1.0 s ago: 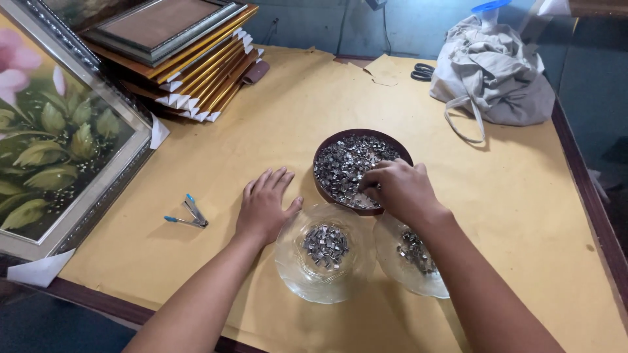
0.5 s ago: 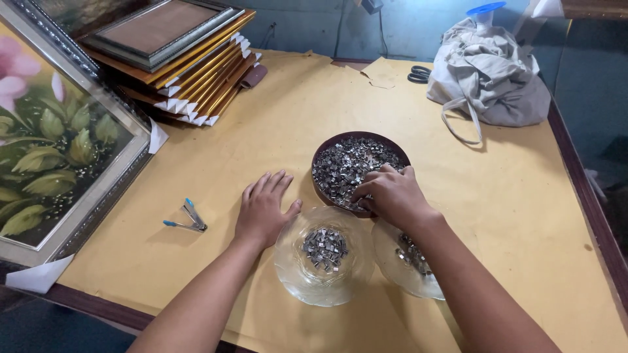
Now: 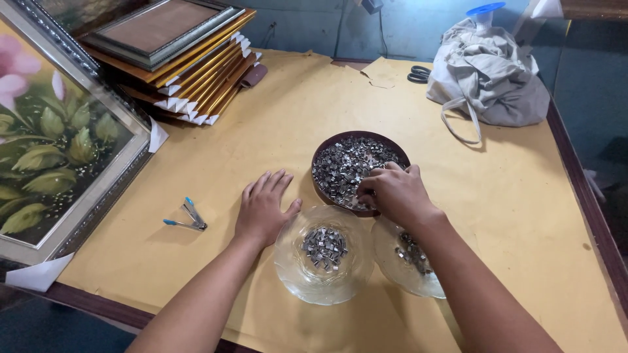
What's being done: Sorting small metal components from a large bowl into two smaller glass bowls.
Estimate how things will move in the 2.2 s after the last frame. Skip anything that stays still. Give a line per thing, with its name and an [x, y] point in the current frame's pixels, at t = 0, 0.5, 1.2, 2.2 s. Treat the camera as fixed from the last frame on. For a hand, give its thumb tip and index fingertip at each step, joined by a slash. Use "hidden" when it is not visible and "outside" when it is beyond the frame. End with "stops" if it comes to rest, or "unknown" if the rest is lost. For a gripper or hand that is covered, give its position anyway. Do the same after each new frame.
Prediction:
small metal component: [361, 199] [422, 195] hidden hidden
small metal component: hidden hidden [361, 191] [416, 198]
right hand: [362, 201]/[363, 197] [425, 195]/[426, 197] [367, 197]/[362, 191] [426, 200]/[418, 199]

